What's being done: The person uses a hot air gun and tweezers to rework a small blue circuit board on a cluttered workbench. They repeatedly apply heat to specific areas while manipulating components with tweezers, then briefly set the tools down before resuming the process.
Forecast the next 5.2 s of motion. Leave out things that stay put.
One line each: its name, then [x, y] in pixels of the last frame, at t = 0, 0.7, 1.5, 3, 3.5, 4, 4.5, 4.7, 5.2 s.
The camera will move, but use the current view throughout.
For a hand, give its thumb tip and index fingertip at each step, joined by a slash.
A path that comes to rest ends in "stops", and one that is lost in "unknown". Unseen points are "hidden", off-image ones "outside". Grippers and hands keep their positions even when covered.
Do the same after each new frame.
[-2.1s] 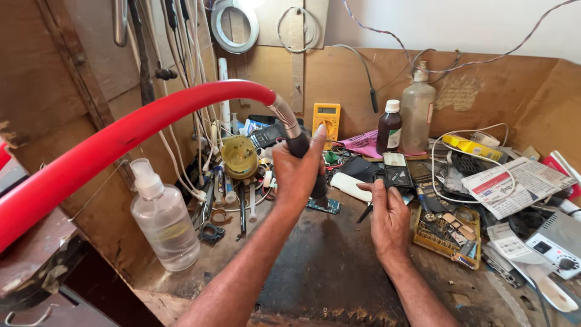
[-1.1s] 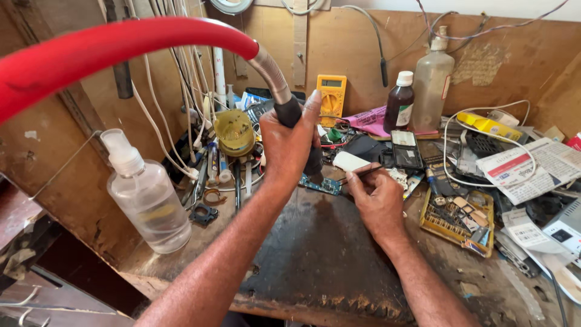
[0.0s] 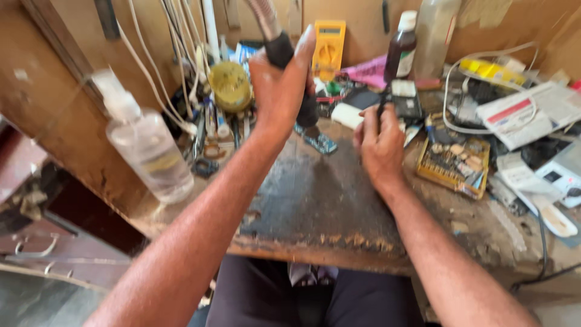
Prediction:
hot air gun with red hose: [280, 51] [278, 36] [303, 43] [301, 42] [311, 44] [305, 39] [312, 40] [310, 34] [311, 44]
black tweezers: [380, 107] [344, 121] [383, 118] [375, 129] [377, 128] [378, 126] stops
small blue circuit board: [317, 140] [322, 137] [329, 134] stops
left hand: [311, 35]/[307, 71] [310, 15]/[306, 53] [335, 24]/[329, 63] [336, 22]/[329, 63] [343, 25]/[337, 61] [338, 22]/[331, 60] [343, 20]/[337, 56] [343, 15]/[336, 52] [342, 24]/[335, 59]
right hand: [370, 113]/[367, 123] [325, 149]/[347, 132] [396, 101]/[375, 112] [361, 129]/[363, 125] [361, 127]/[364, 124] [363, 127]/[364, 125] [364, 123]/[366, 121] stops

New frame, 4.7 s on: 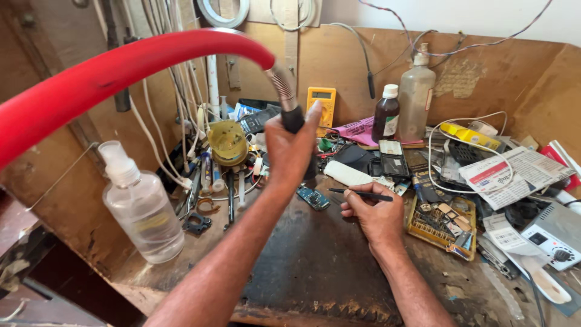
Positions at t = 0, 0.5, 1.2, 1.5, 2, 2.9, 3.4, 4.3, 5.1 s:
hot air gun with red hose: [292, 120] [294, 128] [295, 126] [296, 124] [306, 124] [305, 124] [309, 126] [303, 129] [297, 129]
left hand: [321, 107]/[315, 135] [320, 114]/[315, 142] [326, 113]/[318, 141] [326, 112]/[320, 138] [332, 112]/[325, 138] [334, 113]/[327, 138] [336, 113]/[329, 139] [332, 118]/[326, 143] [328, 117]/[323, 143]

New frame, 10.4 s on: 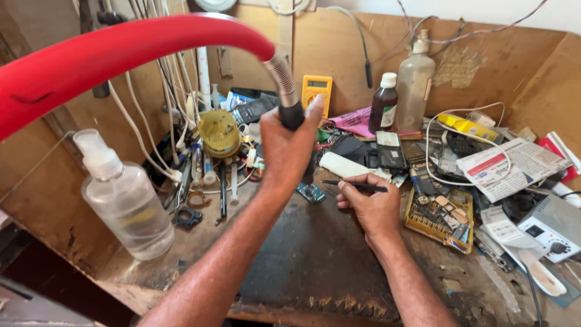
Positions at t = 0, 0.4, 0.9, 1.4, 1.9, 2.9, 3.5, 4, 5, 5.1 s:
hot air gun with red hose: [291, 116] [285, 116] [294, 121] [298, 119] [292, 118] [292, 122] [304, 124] [294, 120] [302, 120] [294, 120]
left hand: [321, 101]/[317, 130] [316, 98]/[310, 129] [323, 106]/[317, 133] [327, 103]/[321, 130] [321, 102]/[317, 129] [323, 107]/[317, 136] [333, 112]/[324, 141] [325, 106]/[320, 132] [331, 107]/[323, 134] [325, 106]/[319, 134]

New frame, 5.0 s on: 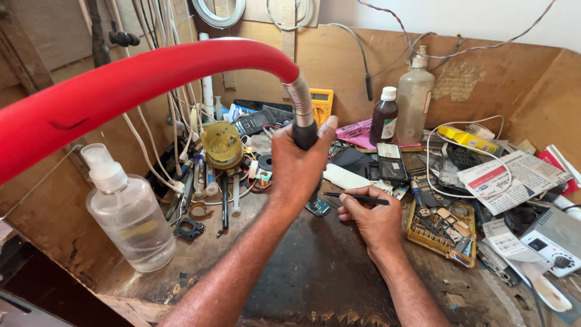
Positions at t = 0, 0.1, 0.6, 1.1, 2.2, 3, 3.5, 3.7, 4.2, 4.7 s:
hot air gun with red hose: [305, 135] [298, 135] [296, 137] [308, 141] [298, 135] [299, 135] [291, 134] [290, 135] [291, 136] [302, 135]
left hand: [334, 122]/[326, 149] [328, 122]/[322, 148] [328, 125]/[321, 153] [337, 129]/[327, 157] [328, 122]/[324, 146] [327, 122]/[321, 148] [321, 120]/[317, 147] [319, 121]/[315, 147] [321, 121]/[316, 148] [331, 121]/[325, 147]
right hand: [344, 196]/[344, 194] [344, 196]/[345, 193] [343, 196]/[345, 194] [344, 196]/[344, 194] [344, 196]/[344, 194] [343, 196]/[343, 194] [335, 203]/[334, 202] [335, 204]/[335, 204] [337, 202]/[337, 201] [343, 199]/[342, 198]

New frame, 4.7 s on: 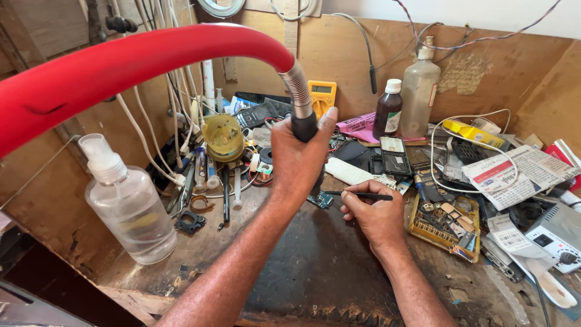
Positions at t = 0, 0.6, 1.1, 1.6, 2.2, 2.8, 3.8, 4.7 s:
hot air gun with red hose: [304, 127] [310, 129] [314, 130] [309, 126] [297, 125] [294, 128] [290, 127] [297, 129]
left hand: [334, 113]/[328, 140] [341, 116]/[332, 145] [343, 116]/[333, 146] [339, 113]/[332, 140] [328, 110]/[325, 136] [326, 112]/[321, 141] [321, 112]/[317, 140] [330, 115]/[325, 142]
right hand: [345, 193]/[345, 192] [346, 193]/[345, 192] [345, 192]/[346, 192] [347, 191]/[348, 190] [347, 191]/[347, 191] [342, 194]/[342, 195] [341, 194]/[341, 195] [347, 188]/[346, 179]

